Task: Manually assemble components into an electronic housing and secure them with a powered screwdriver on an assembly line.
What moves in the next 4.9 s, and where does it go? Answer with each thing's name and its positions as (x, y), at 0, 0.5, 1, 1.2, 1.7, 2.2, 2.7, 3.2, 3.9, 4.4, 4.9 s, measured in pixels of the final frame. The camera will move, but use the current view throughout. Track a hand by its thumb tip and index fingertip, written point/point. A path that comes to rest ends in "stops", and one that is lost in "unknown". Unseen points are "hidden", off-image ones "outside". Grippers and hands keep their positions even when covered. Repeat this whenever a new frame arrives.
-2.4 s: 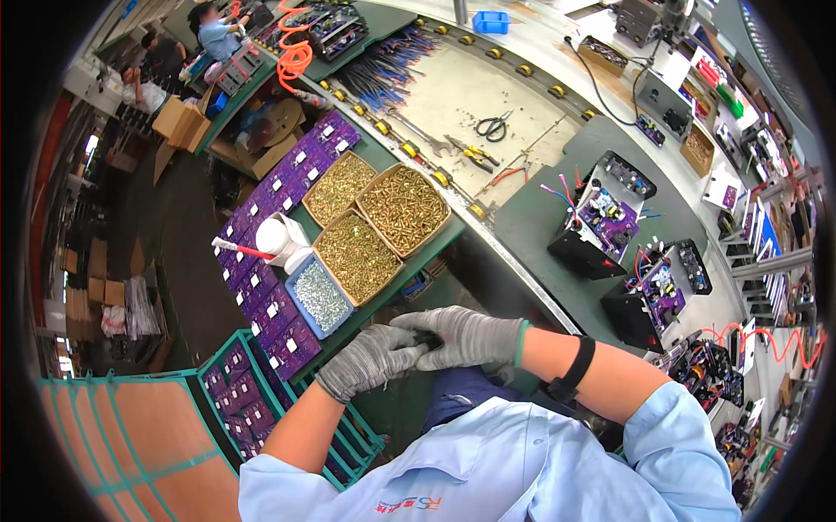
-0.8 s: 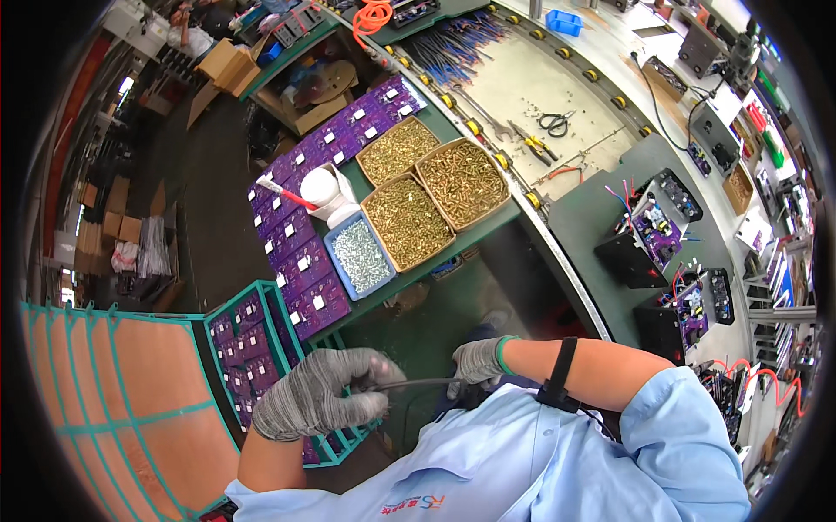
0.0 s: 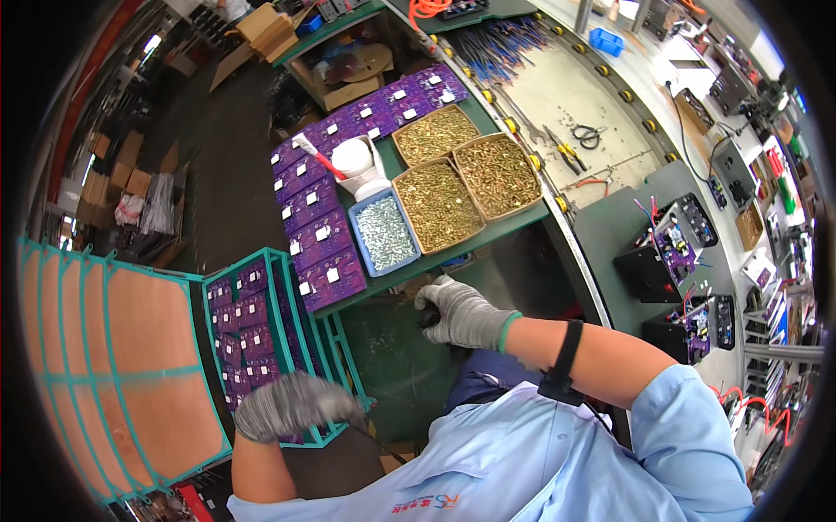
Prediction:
black wrist camera with strap and cable: (430, 316) (377, 341) (372, 329) (298, 345) (244, 355) (416, 277) (511, 307) (531, 270) (504, 270) (516, 283) (523, 305)
left hand: (351, 420)/(356, 412) (391, 343)/(392, 329) (360, 346)/(361, 337) (279, 363)/(279, 342) (218, 354)/(223, 333) (383, 264)/(394, 203) (297, 349)/(302, 345) (370, 345)/(356, 327) (499, 348)/(492, 341) (509, 354)/(497, 345) (501, 297)/(512, 286)
right hand: (433, 335)/(426, 307) (398, 343)/(348, 306) (415, 387)/(395, 377) (473, 381)/(458, 377) (575, 391)/(563, 370) (406, 308)/(398, 243) (501, 327)/(491, 270) (548, 279)/(546, 247) (511, 295)/(513, 238) (517, 307)/(515, 242) (527, 339)/(534, 287)

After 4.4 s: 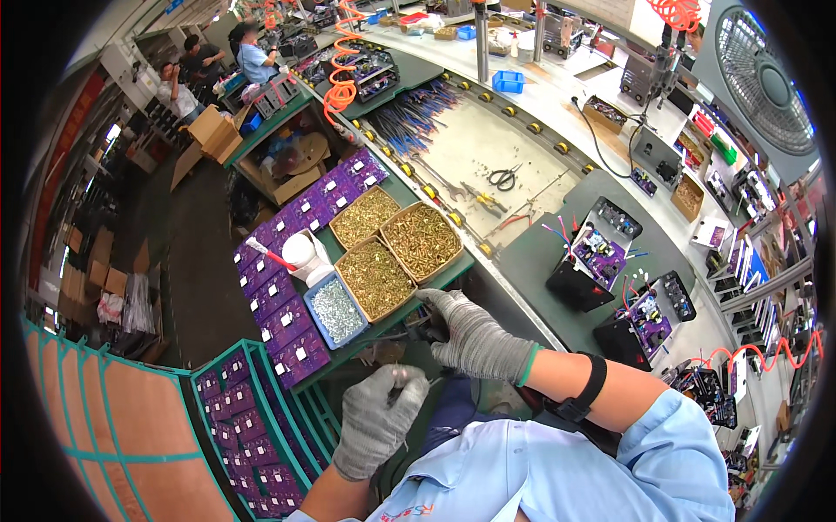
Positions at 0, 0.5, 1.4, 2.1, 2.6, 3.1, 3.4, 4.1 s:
black wrist camera with strap and cable: (428, 328) (442, 345) (434, 368) (424, 340) (362, 318) (415, 353) (439, 367) (415, 268)
left hand: (423, 382)/(418, 379) (422, 342)/(433, 332) (436, 377)/(435, 378) (418, 354)/(420, 351) (345, 332)/(357, 327) (411, 368)/(417, 367) (429, 377)/(434, 381) (408, 284)/(411, 285)
right hand: (435, 347)/(421, 296) (451, 371)/(444, 327) (452, 413)/(449, 404) (449, 377)/(439, 362) (477, 405)/(466, 393) (472, 384)/(471, 372) (474, 385)/(473, 373) (474, 333)/(469, 319)

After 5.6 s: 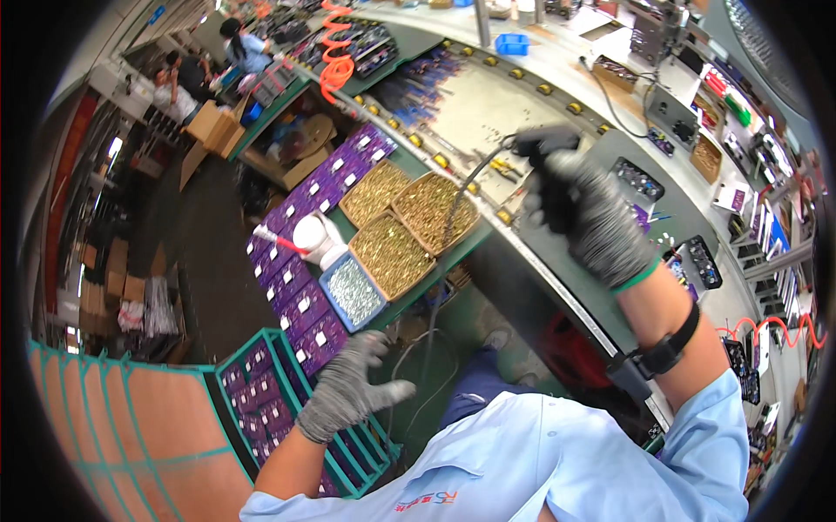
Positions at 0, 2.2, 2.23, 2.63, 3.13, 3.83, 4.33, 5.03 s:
black wrist camera with strap and cable: (549, 167) (513, 272) (516, 272) (532, 291) (522, 285) (484, 259) (500, 233) (540, 243)
left hand: (408, 390)/(383, 342) (523, 303)/(514, 299) (521, 304)/(515, 304) (528, 303)/(535, 316) (510, 281)/(514, 292) (447, 225)/(476, 228) (504, 234)/(520, 227) (580, 216)/(588, 199)
right hand: (558, 154)/(534, 163) (518, 302)/(520, 277) (524, 299)/(521, 279) (529, 309)/(533, 294) (528, 314)/(535, 292) (501, 300)/(505, 289) (500, 250)/(499, 240) (524, 273)/(527, 273)

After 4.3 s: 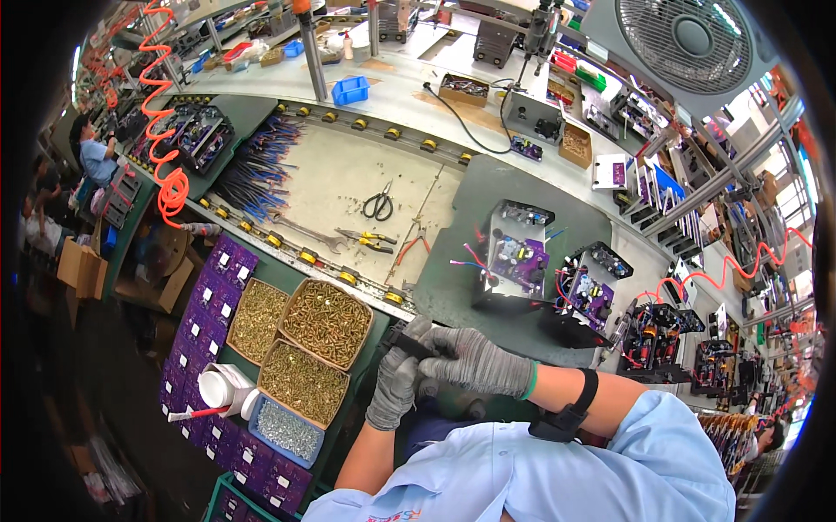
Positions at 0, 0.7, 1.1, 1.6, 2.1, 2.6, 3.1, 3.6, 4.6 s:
black wrist camera with strap and cable: (411, 346) (466, 361) (464, 414) (479, 395) (479, 376) (439, 348) (431, 348) hidden hidden
left hand: (417, 346)/(426, 322) (482, 283)/(485, 262) (505, 263)/(503, 260) (489, 247)/(491, 244) (434, 181)/(446, 181) (472, 193)/(473, 183) (478, 200)/(479, 193) (492, 272)/(490, 268) (633, 231)/(618, 242)
right hand: (423, 371)/(415, 355) (464, 400)/(464, 391) (483, 442)/(478, 421) (488, 429)/(482, 416) (512, 372)/(495, 327) (456, 340)/(445, 359) (445, 355)/(432, 350) (520, 367)/(514, 351) (636, 240)/(629, 224)

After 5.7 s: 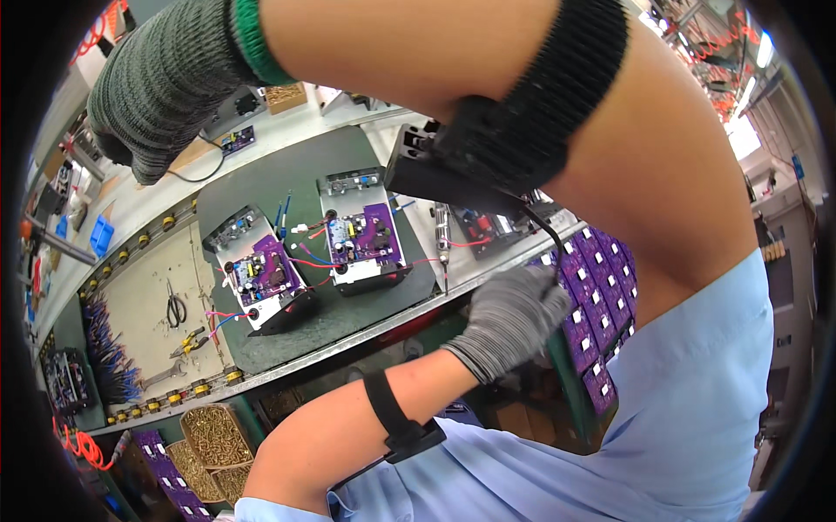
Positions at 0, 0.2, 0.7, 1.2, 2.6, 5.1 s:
powered screwdriver with orange coiled hose: (443, 235) (443, 235) (443, 235) (443, 235) (443, 235) (432, 171)
left hand: (565, 290)/(549, 287) (533, 299)/(521, 299) (339, 369)/(349, 361) (335, 503)/(336, 507) (317, 486)/(312, 482) unknown
right hand: (144, 199)/(143, 164) (261, 200)/(259, 157) (529, 475)/(519, 475) (535, 465)/(528, 469) (511, 397)/(510, 391) (448, 178)/(444, 162)

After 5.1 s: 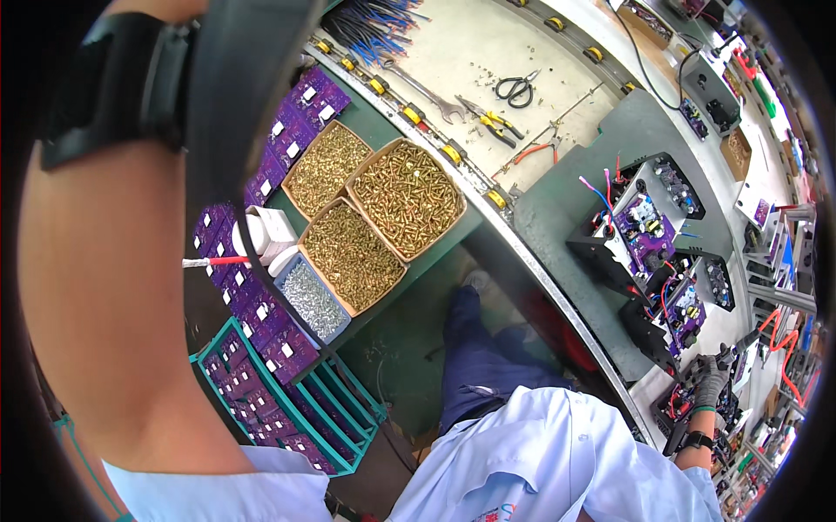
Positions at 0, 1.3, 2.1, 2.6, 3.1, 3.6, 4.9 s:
powered screwdriver with orange coiled hose: (726, 359) (775, 379) (738, 387) (743, 356) (724, 327) (699, 316) (717, 289)
right hand: (709, 355)/(719, 346) (720, 371)/(736, 318) (707, 372)/(718, 344) (710, 343)/(724, 312) (690, 317)/(699, 284) (653, 310)/(665, 272) (623, 311)/(627, 247)

